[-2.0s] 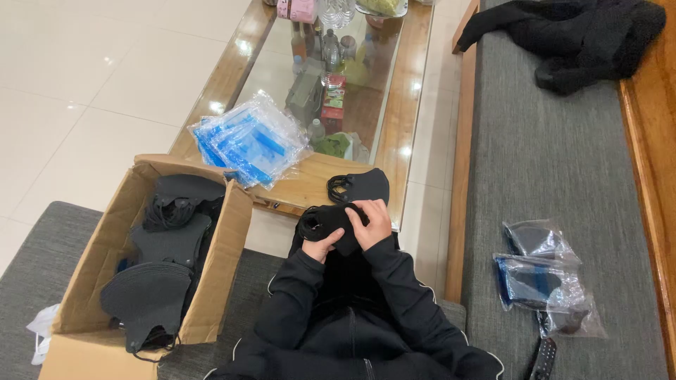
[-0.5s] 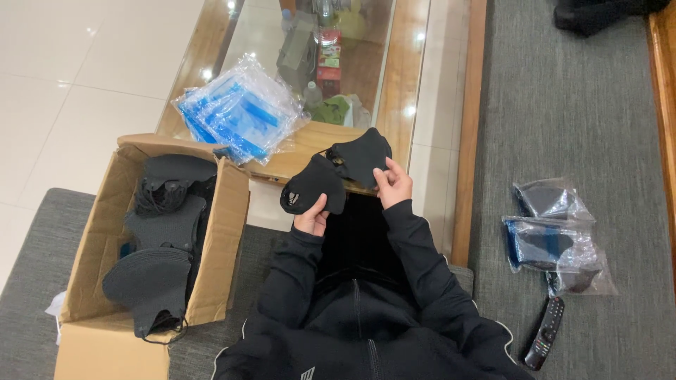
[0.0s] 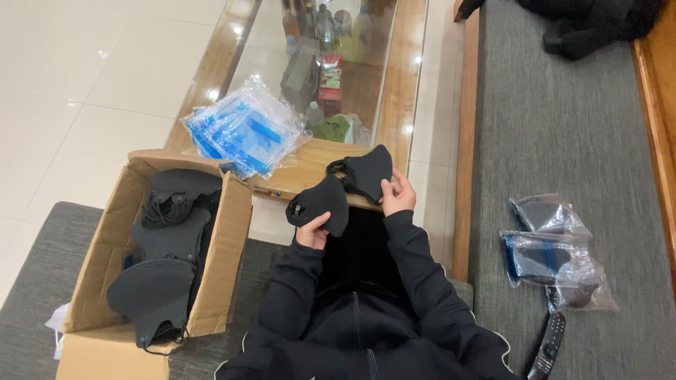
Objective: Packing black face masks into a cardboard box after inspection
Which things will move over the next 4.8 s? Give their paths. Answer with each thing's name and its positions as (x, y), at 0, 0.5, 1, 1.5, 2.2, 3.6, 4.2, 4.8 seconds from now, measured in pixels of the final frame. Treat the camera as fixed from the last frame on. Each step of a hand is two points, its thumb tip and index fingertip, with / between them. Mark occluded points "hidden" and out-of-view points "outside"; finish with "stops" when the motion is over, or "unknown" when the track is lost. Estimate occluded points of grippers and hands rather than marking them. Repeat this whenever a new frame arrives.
stack of black face masks: (320, 206) (314, 204) (315, 203) (318, 206) (326, 207) (330, 217) (320, 211) (312, 206)
black face mask: hidden hidden hidden hidden hidden hidden (331, 200) (358, 177)
left hand: (330, 208)/(321, 199) (324, 205)/(318, 198) (324, 201)/(318, 193) (327, 210)/(320, 198) (338, 212)/(320, 195) (349, 219)/(332, 204) (341, 214)/(325, 201) (320, 209)/(319, 201)
right hand: (385, 181)/(392, 170) (381, 184)/(393, 171) (381, 182)/(392, 169) (381, 188)/(389, 175) (349, 206)/(355, 188) (346, 200)/(350, 193) (348, 205)/(349, 199) (375, 188)/(377, 187)

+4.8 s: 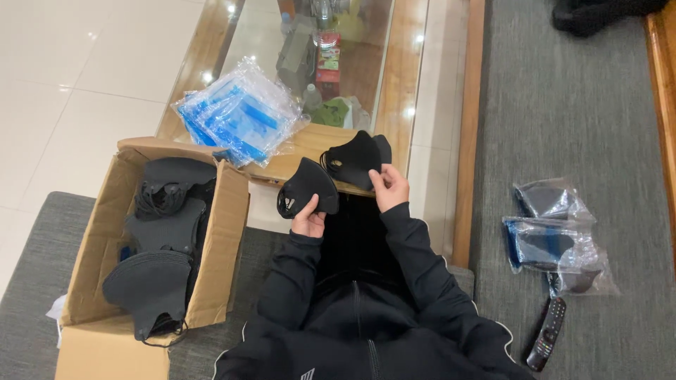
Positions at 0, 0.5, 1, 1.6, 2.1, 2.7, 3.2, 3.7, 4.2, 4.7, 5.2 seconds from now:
stack of black face masks: (308, 190) (313, 190) (313, 192) (317, 192) (318, 194) (320, 195) (326, 197) (327, 202) (325, 203) (315, 199) (314, 202)
left hand: (317, 193)/(315, 185) (321, 195)/(318, 187) (320, 194)/(316, 185) (323, 194)/(317, 186) (325, 197)/(317, 186) (327, 198)/(319, 188) (338, 202)/(326, 189) (345, 207)/(334, 194) (345, 206)/(333, 193) (333, 201)/(322, 190) (333, 203)/(321, 191)
right hand: (372, 171)/(374, 170) (379, 171)/(392, 158) (378, 172)/(389, 153) (376, 173)/(384, 158) (363, 181)/(369, 156) (360, 180)/(367, 157) (347, 195)/(353, 166) (348, 189)/(349, 168) (342, 191)/(347, 189) (341, 203)/(341, 193) (343, 199)/(338, 195)

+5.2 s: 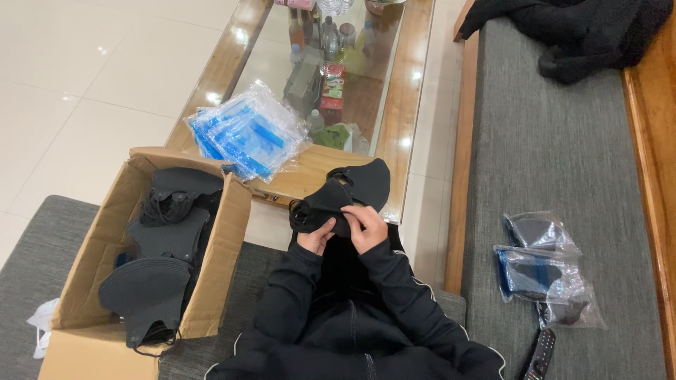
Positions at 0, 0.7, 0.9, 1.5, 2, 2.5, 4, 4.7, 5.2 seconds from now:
black face mask: (332, 201) (361, 175) (361, 180) (364, 178) stops
left hand: (334, 218)/(323, 206) (325, 213)/(321, 209) (325, 210)/(323, 205) (324, 212)/(322, 203) (327, 214)/(323, 204) (334, 217)/(329, 205) (343, 225)/(337, 214) (348, 229)/(337, 216) (337, 220)/(330, 209)
right hand: (346, 211)/(341, 207) (374, 193)/(381, 184) (376, 194)/(382, 185) (379, 194)/(387, 183) (369, 195)/(382, 170) (359, 203)/(367, 179) (348, 211)/(352, 183) (342, 201)/(343, 198) (344, 221)/(345, 214)

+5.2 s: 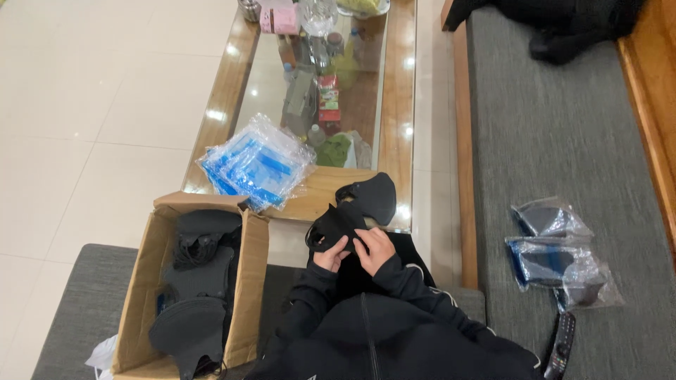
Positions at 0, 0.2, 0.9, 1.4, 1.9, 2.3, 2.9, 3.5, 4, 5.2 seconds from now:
black face mask: (340, 224) (342, 222) (371, 192) stops
left hand: (348, 236)/(340, 225) (349, 237)/(342, 225) (334, 230)/(339, 226) (336, 230)/(339, 225) (343, 231)/(341, 223) (343, 232)/(339, 225) (349, 237)/(342, 228) (353, 236)/(348, 231) (354, 238)/(348, 231) (349, 234)/(341, 225)
right hand: (354, 238)/(354, 231) (358, 233)/(356, 227) (386, 209)/(388, 204) (378, 208)/(385, 184) (370, 213)/(373, 191) (370, 213)/(374, 193) (348, 228)/(356, 200) (355, 225)/(353, 201) (355, 221)/(349, 203) (352, 234)/(353, 228)

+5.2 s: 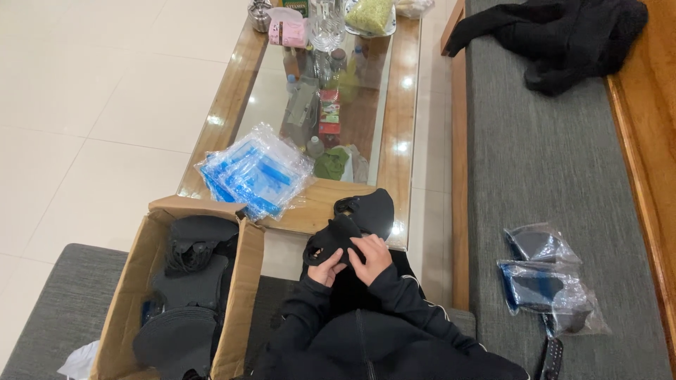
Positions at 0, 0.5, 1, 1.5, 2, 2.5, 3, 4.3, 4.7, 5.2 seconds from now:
stack of black face masks: (326, 246) (327, 246) (330, 238) (330, 246) (331, 241) (333, 241) (333, 242) (340, 247) (339, 249) (325, 245)
black face mask: (340, 234) (339, 232) (369, 207) stops
left hand: (344, 248)/(337, 238) (349, 250)/(339, 238) (338, 248)/(339, 245) (339, 257)/(331, 243) (340, 249)/(335, 237) (341, 252)/(334, 236) (342, 251)/(334, 238) (354, 255)/(347, 245) (356, 257)/(348, 248) (346, 247)/(338, 237)
right hand: (348, 248)/(349, 241) (351, 248)/(347, 241) (376, 226)/(380, 224) (383, 226)/(389, 220) (384, 224)/(398, 211) (371, 229)/(375, 207) (370, 230)/(375, 208) (355, 235)/(352, 218) (352, 234)/(351, 227) (349, 250)/(346, 243)

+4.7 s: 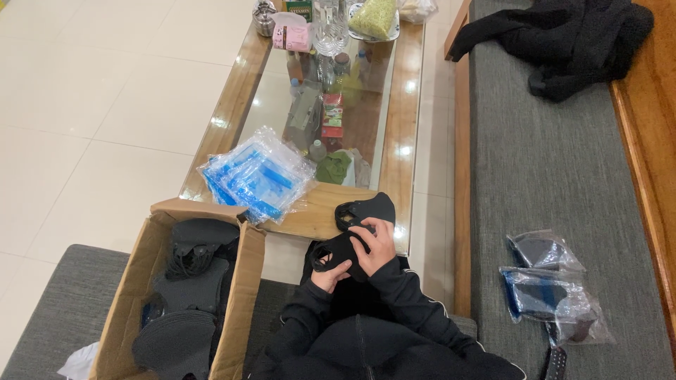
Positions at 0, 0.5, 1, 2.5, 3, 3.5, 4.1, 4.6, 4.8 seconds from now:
stack of black face masks: (338, 251) (324, 247) (324, 250) (332, 243) (334, 245) (336, 248) (339, 249) stops
black face mask: hidden (337, 237) (341, 236) (373, 215) stops
left hand: (355, 259)/(348, 250) (345, 250)/(338, 240) (345, 252)/(334, 243) (342, 253)/(336, 241) (343, 255)/(337, 243) (347, 254)/(342, 245) (350, 257)/(342, 249) (356, 258)/(349, 250) (355, 257)/(347, 251)
right hand: (351, 236)/(349, 230) (348, 253)/(345, 246) (352, 252)/(350, 246) (370, 232)/(374, 210) (370, 234)/(375, 212) (367, 235)/(373, 211) (356, 247)/(356, 223) (353, 238)/(351, 221) (353, 236)/(349, 224)

